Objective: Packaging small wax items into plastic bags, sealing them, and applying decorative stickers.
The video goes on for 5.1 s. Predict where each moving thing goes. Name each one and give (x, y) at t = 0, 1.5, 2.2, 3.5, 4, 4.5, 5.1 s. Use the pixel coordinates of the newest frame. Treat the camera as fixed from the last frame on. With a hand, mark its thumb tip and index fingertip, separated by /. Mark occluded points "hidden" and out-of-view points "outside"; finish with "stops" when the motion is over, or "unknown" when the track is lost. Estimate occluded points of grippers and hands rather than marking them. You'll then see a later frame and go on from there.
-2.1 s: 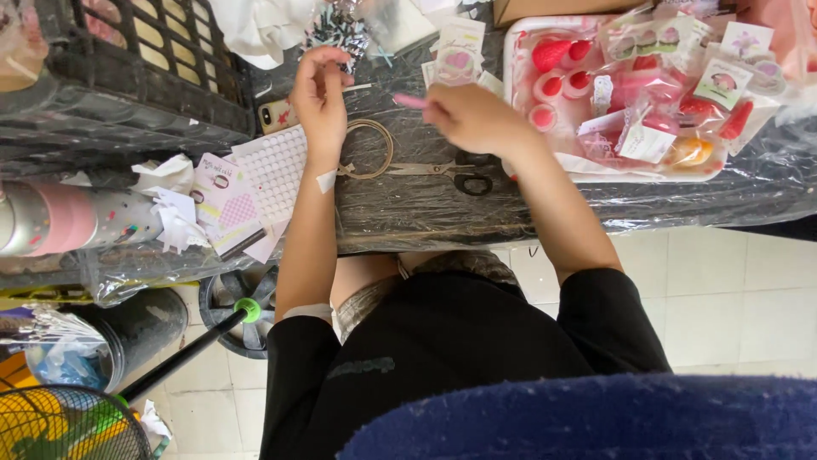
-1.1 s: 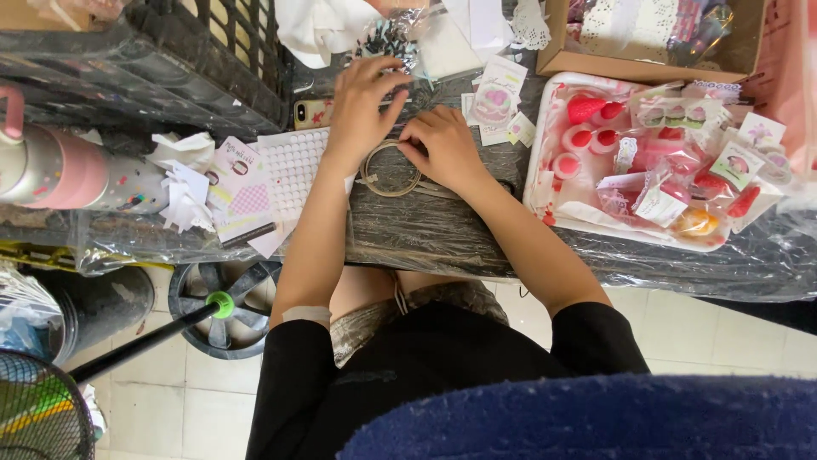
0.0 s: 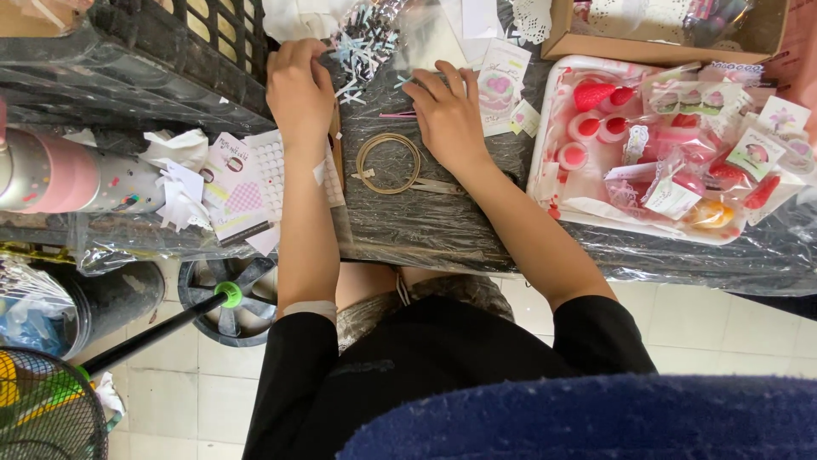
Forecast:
thin white stick: hidden (340, 57) (337, 31) (342, 81) (332, 66) (322, 49) (322, 56)
left hand: (315, 62)/(321, 52) (338, 77)/(334, 72) (333, 64)/(330, 56) (328, 78)/(331, 74) (350, 87)/(347, 63) (293, 56)/(298, 38) (306, 82)/(298, 78)
right hand: (417, 105)/(408, 89) (418, 113)/(417, 110) (417, 109)/(419, 103) (406, 113)/(407, 105) (401, 120)/(400, 113) stops

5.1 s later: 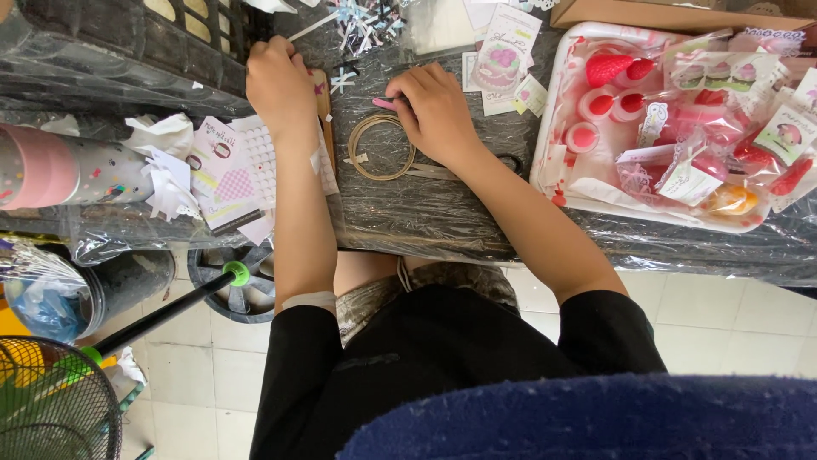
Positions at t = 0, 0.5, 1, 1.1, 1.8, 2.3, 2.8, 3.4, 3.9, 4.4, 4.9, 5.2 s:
white dot sticker sheet in clear sleeve: (271, 158) (271, 158) (271, 158) (271, 158) (271, 158) (313, 145) (356, 73) (372, 66) (381, 61) (392, 70) (374, 75) (386, 68)
left hand: (296, 56)/(288, 52) (344, 54)/(343, 37) (342, 30)/(336, 27) (340, 26)/(337, 18) outside outside (316, 54)/(288, 32) (326, 44)/(328, 22) (332, 31)/outside (351, 32)/(347, 20) (326, 40)/(318, 20) (267, 122)/(266, 111)
right hand: (397, 100)/(395, 96) (400, 98)/(398, 91) (536, 75)/(547, 40) (529, 85)/(537, 50) (408, 128)/(406, 104) (336, 148)/(341, 123) (393, 82)/(395, 43) (412, 61)/(416, 40) (422, 49)/(418, 50) (424, 46)/(419, 45) (411, 59)/(408, 54) (427, 43)/(426, 26)

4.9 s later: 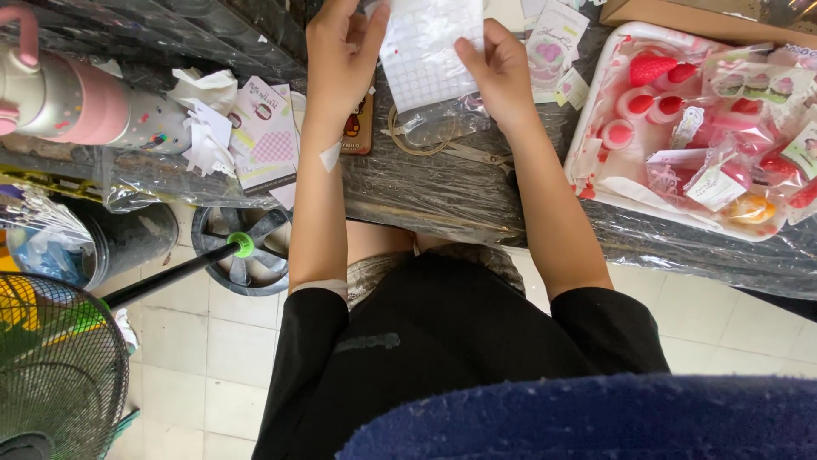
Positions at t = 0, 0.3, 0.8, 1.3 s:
white dot sticker sheet in clear sleeve: (433, 54) (442, 47) (468, 35) (373, 96)
left hand: (382, 11)/outside (304, 90)/(305, 78) (270, 117)/(235, 79) (279, 116)/(249, 91)
right hand: (459, 44)/(456, 38) (477, 30)/(478, 11) (516, 14)/outside (407, 104)/(411, 59)

